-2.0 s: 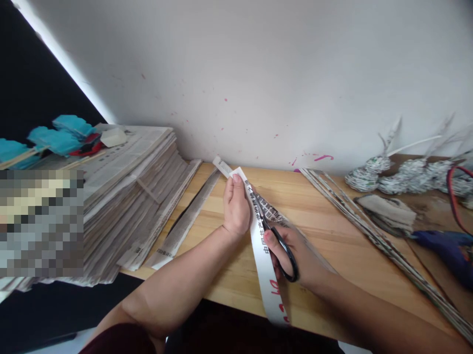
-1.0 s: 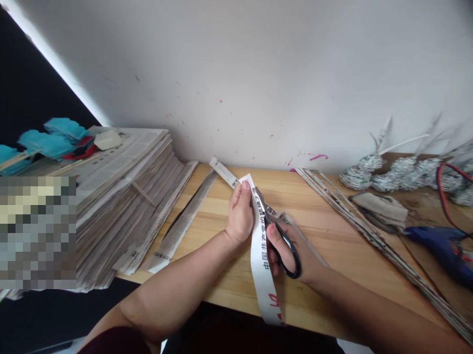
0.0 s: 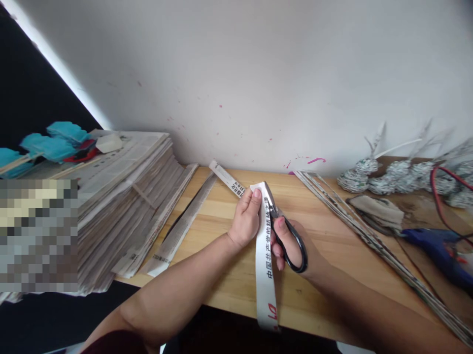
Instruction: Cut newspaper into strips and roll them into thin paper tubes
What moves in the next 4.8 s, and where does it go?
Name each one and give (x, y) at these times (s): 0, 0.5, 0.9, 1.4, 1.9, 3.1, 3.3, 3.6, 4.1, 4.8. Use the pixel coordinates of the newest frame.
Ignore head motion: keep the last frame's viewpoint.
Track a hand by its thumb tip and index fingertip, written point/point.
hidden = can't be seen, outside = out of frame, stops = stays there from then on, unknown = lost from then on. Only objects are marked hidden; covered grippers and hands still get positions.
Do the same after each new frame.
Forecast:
black-handled scissors: (279, 226) (284, 226) (292, 228) (304, 200) (288, 202) (275, 208) (275, 209) (279, 209) (281, 209) (277, 213)
newspaper strip with large red characters: (265, 256) (265, 258) (267, 258) (240, 247) (60, 246) (171, 214) stops
newspaper strip with bold black headline: (236, 188) (236, 188) (236, 188) (236, 188) (236, 188) (253, 202) (257, 203) (257, 201) (249, 196) (234, 184)
left hand: (259, 189)/(262, 202) (262, 189)/(265, 198) (266, 191)/(268, 201) (229, 171)/(237, 183) (143, 141)/(146, 158) (246, 197)/(246, 203) (257, 201)/(255, 203) (268, 200)/(264, 196) (245, 175)/(251, 183) (240, 180)/(237, 187)
right hand: (277, 219)/(271, 241) (286, 214)/(266, 239) (282, 242)/(279, 247) (295, 194)/(290, 212) (276, 200)/(279, 216) (268, 215)/(277, 215) (270, 216)/(276, 217) (266, 218)/(274, 214) (268, 222)/(275, 222) (260, 225)/(269, 220)

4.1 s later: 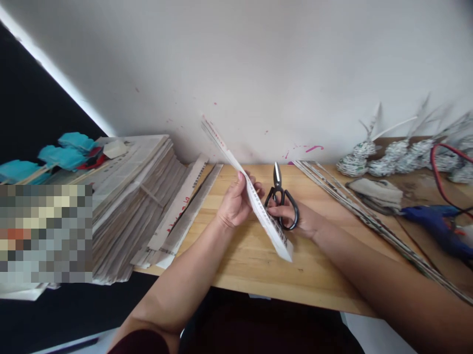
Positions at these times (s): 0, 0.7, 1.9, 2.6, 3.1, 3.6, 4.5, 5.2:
black-handled scissors: (279, 197) (276, 201) (263, 228) (263, 228) (265, 224) (266, 223) (263, 225) (264, 230)
newspaper strip with bold black headline: (248, 187) (233, 177) (209, 171) (210, 171) (222, 176) (219, 177) (215, 177) (230, 185)
left hand: (242, 167)/(250, 174) (239, 173)/(237, 180) (207, 163)/(216, 174) (209, 164)/(218, 174) (223, 171)/(233, 184) unknown
right hand: (267, 209)/(275, 210) (261, 213)/(270, 208) (250, 238)/(262, 241) (250, 237)/(262, 242) (259, 220)/(258, 239) (272, 210)/(255, 240) (251, 231)/(267, 239) (260, 219)/(262, 245)

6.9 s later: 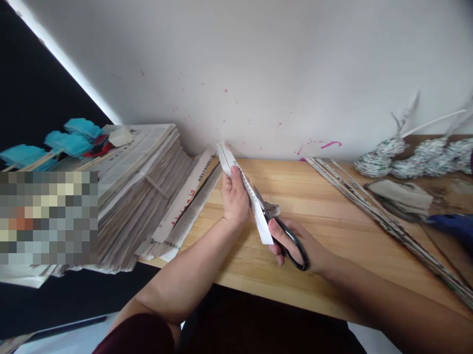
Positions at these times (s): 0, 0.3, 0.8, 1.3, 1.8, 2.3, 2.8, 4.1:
newspaper strip with bold black headline: (245, 187) (252, 191) (245, 184) (240, 189) (248, 196) (249, 198) (262, 206) (256, 217)
left hand: (235, 166)/(242, 179) (246, 171)/(251, 180) (227, 159)/(243, 169) (223, 160)/(234, 174) (236, 168)/(243, 183) (234, 168)/(242, 182) (248, 175)/(255, 186) (237, 167)/(246, 183)
right hand: (262, 225)/(272, 243) (270, 218)/(273, 248) (261, 226)/(276, 240) (260, 230)/(273, 249) (266, 226)/(264, 247) (264, 226)/(270, 248) (276, 215)/(272, 248) (264, 224)/(272, 242)

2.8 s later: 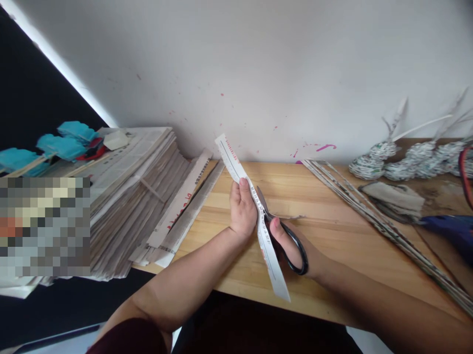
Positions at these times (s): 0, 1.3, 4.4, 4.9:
newspaper strip with bold black headline: (258, 209) (252, 220) (260, 226) (256, 231)
left hand: (244, 178)/(251, 189) (233, 170)/(242, 186) (243, 174)/(249, 184) (223, 161)/(232, 177)
right hand: (272, 218)/(268, 251) (260, 227)/(268, 245) (264, 222)/(274, 245) (255, 235)/(274, 245)

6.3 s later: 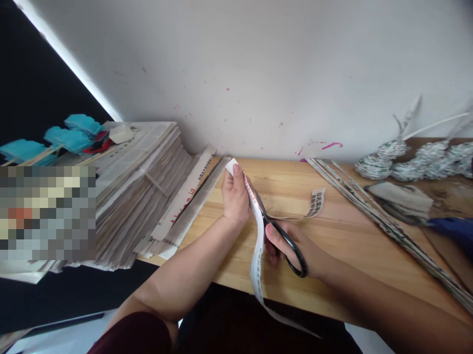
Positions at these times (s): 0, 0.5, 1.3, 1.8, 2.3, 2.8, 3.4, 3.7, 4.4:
black-handled scissors: (273, 229) (273, 226) (275, 226) (275, 223) (277, 221) (282, 220) (308, 205) (325, 181) (310, 184)
newspaper strip with bold black headline: (259, 246) (262, 246) (266, 251) (269, 251) (272, 252) (274, 252) (284, 253) (270, 246) (110, 61)
left hand: (235, 162)/(241, 181) (235, 164)/(243, 182) (239, 169)/(250, 188) (240, 172)/(253, 191) unknown
right hand: (260, 228)/(271, 248) (261, 226)/(274, 244) (265, 222)/(276, 249) (266, 222)/(276, 244) (268, 219)/(275, 244) (276, 213)/(275, 238) (306, 206)/(293, 226) (310, 178)/(308, 193) (299, 179)/(298, 196)

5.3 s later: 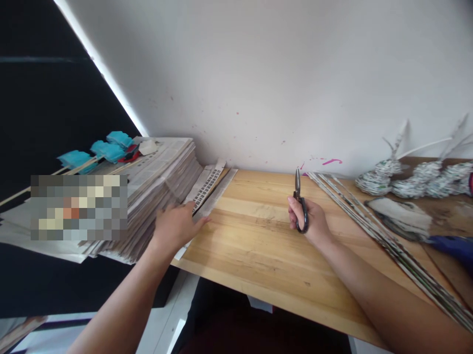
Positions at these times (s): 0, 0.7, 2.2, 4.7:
black-handled scissors: (299, 202) (296, 200) (285, 210) (274, 234)
newspaper strip with bold black headline: (200, 192) (195, 207) stops
grey newspaper strip with fine print: (209, 205) (275, 209) (255, 186) hidden
left hand: (208, 216)/(194, 208) (273, 216)/(269, 212) (261, 183)/(258, 191) unknown
right hand: (288, 198)/(292, 213) (278, 207)/(285, 210) (267, 222)/(277, 217) (269, 226)/(264, 248)

